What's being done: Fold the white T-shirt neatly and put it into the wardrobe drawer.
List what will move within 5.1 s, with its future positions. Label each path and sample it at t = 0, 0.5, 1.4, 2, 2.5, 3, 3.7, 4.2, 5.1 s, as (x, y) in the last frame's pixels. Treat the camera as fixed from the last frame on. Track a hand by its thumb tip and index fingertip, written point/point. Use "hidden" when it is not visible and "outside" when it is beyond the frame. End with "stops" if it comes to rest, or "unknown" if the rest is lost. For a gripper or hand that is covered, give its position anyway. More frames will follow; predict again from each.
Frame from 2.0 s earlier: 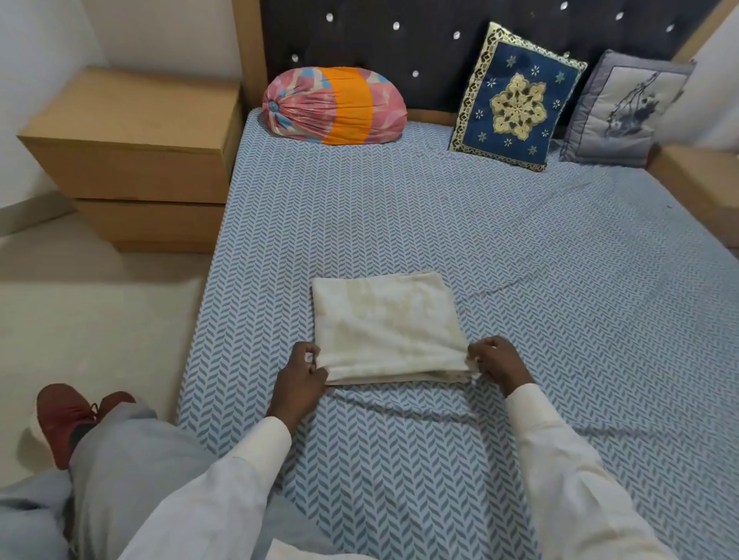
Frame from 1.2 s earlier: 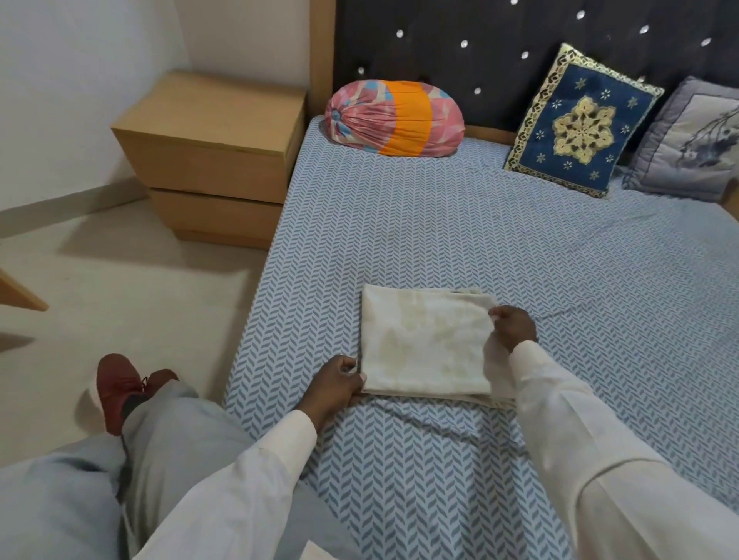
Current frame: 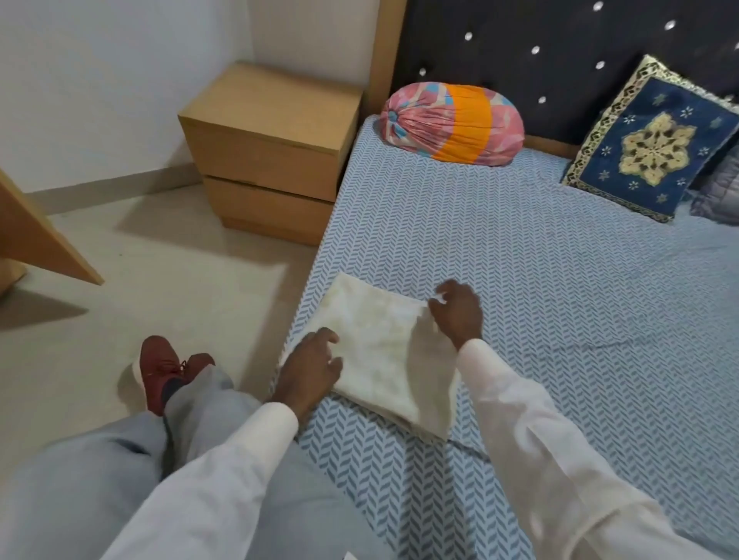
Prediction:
white T-shirt: (381, 352) (371, 345) (379, 356) (371, 353) (375, 347) (375, 346) (371, 337) (421, 369) (401, 387)
left hand: (336, 361)/(336, 344) (428, 343)/(421, 354) (400, 338)/(402, 333) (422, 326)/(425, 323) (433, 319)/(438, 320) (451, 435)/(448, 398) (413, 402)/(415, 382) (316, 354)/(319, 289) (356, 437)/(328, 436)
right hand: (428, 302)/(435, 295) (438, 346)/(439, 331) (442, 331)/(451, 332) (447, 338)/(448, 332) (453, 332)/(445, 326) (467, 334)/(463, 328) (457, 321)/(451, 314) (532, 331)/(524, 325) (445, 440)/(471, 449)

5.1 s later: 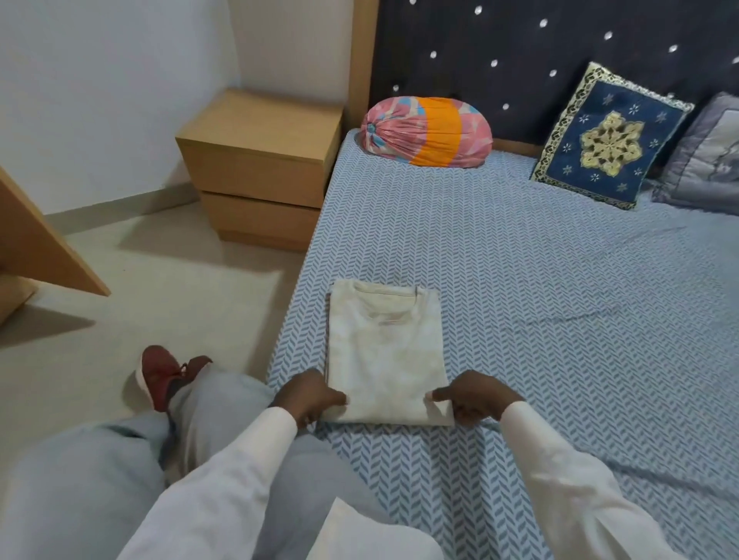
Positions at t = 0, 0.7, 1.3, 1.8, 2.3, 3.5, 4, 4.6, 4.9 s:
white T-shirt: (387, 356) (377, 368) (378, 368) (379, 364) (380, 362) (379, 362) (382, 361) (356, 328) (263, 275)
left hand: (348, 400)/(324, 402) (315, 350)/(309, 360) (335, 290)/(340, 290) (343, 290)/(332, 304) (338, 351)/(314, 366) (350, 338)/(325, 301) (358, 349)/(346, 310) (322, 319)/(326, 275) (215, 268)/(227, 220)
right hand: (429, 401)/(452, 407) (425, 355)/(440, 366) (430, 305)/(433, 313) (451, 303)/(452, 316) (426, 345)/(440, 356) (421, 352)/(430, 346) (413, 356)/(422, 318) (384, 318)/(393, 271) (303, 272)/(308, 217)

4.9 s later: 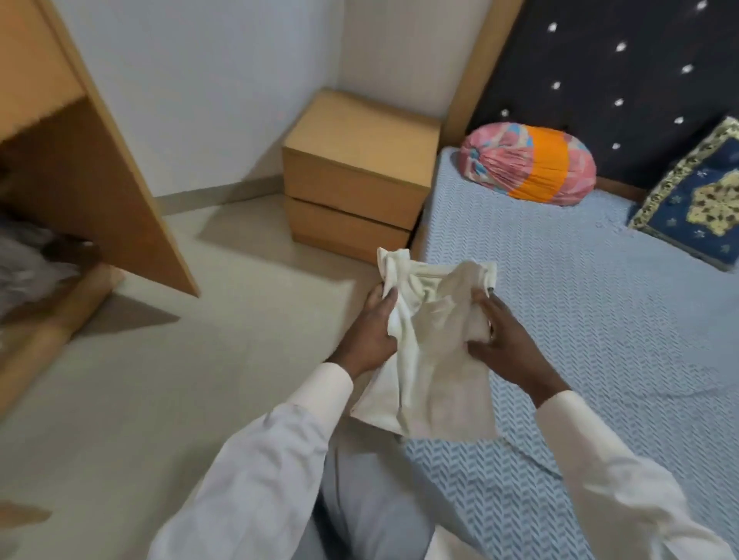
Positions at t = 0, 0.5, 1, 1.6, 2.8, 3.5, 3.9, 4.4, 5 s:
white T-shirt: (432, 349) hidden hidden hidden outside outside outside hidden hidden
left hand: (388, 337)/(397, 286) (214, 291)/(228, 168) outside unknown
right hand: (470, 351)/(476, 291) (380, 286)/(364, 171) (48, 52)/outside outside outside outside outside outside outside

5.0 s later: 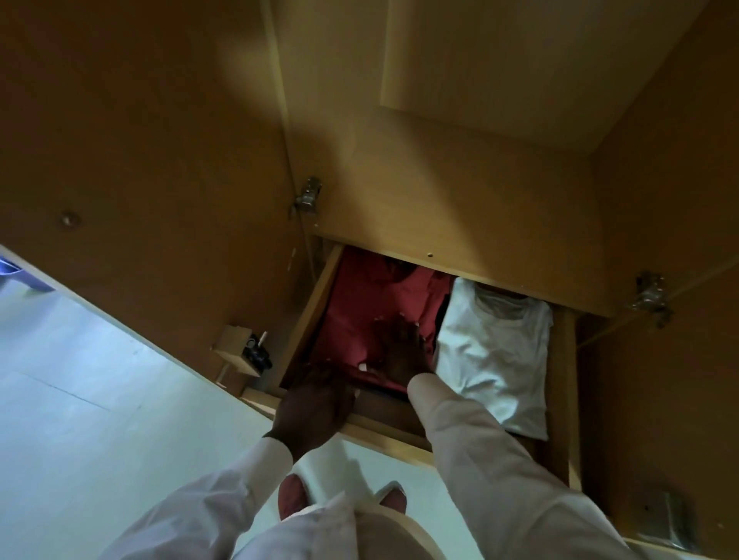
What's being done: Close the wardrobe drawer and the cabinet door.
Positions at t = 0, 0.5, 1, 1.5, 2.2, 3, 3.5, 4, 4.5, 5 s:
red polo shirt: (379, 318) (382, 307) (404, 282) (404, 282) hidden hidden hidden hidden hidden hidden
wooden wardrobe drawer: (387, 439) (409, 416) (431, 370) (445, 334) (459, 285) (340, 283) stops
wooden wardrobe door with keyhole and sticker: (670, 404) (670, 404) (670, 404) (670, 404) (670, 404) outside outside (704, 292) (697, 193) (696, 185)
left hand: (354, 390)/(351, 384) (358, 360)/(357, 358) (389, 349)/(386, 352) (393, 314)/(395, 315) (415, 285)/(406, 265) (495, 462)/(510, 459) (594, 483)/(608, 452) (547, 395)/(573, 349) (498, 273)/(506, 220) (506, 249)/(499, 200)
right hand: (357, 365)/(377, 319) (393, 348)/(397, 321) (482, 389)/(484, 388) (494, 347)/(488, 342) (482, 301)/(494, 294) outside/(685, 550) (685, 550)/(694, 518) (628, 405)/(631, 387) (532, 257)/(529, 258) (525, 222)/(522, 224)

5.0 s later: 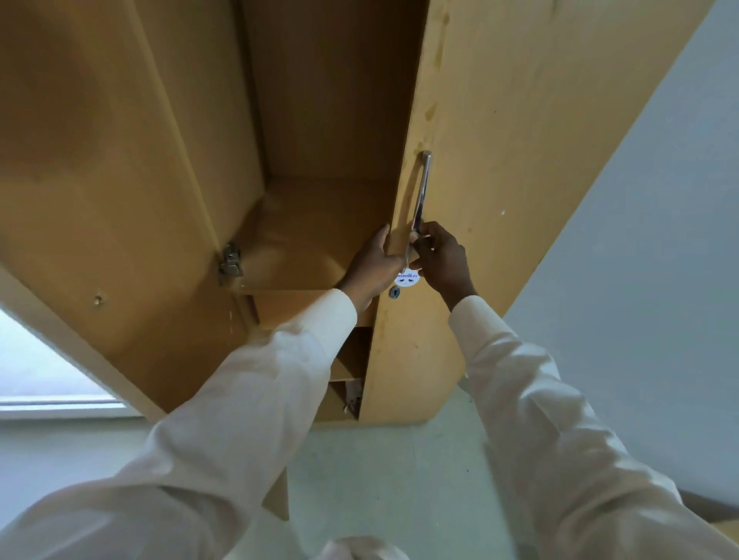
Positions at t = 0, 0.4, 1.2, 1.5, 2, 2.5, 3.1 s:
wooden wardrobe door with keyhole and sticker: (497, 185) (485, 198) (485, 198) (485, 198) (485, 198) (508, 187) (504, 186)
plain wooden wardrobe door with handle: (104, 208) (104, 208) (173, 237) (232, 208) (285, 167) (277, 159) (275, 159)
left hand: (407, 254)/(391, 223) (293, 386)/(305, 380) (112, 375)/(129, 340) (240, 340)/(246, 337) (367, 249)/(360, 259) (377, 221)/(375, 225) (376, 213)/(376, 210)
right hand: (414, 234)/(412, 236) (351, 337)/(350, 320) (164, 422)/(178, 395) (282, 368)/(288, 359) (399, 277)/(388, 260) (414, 224)/(415, 226) (409, 217)/(408, 221)

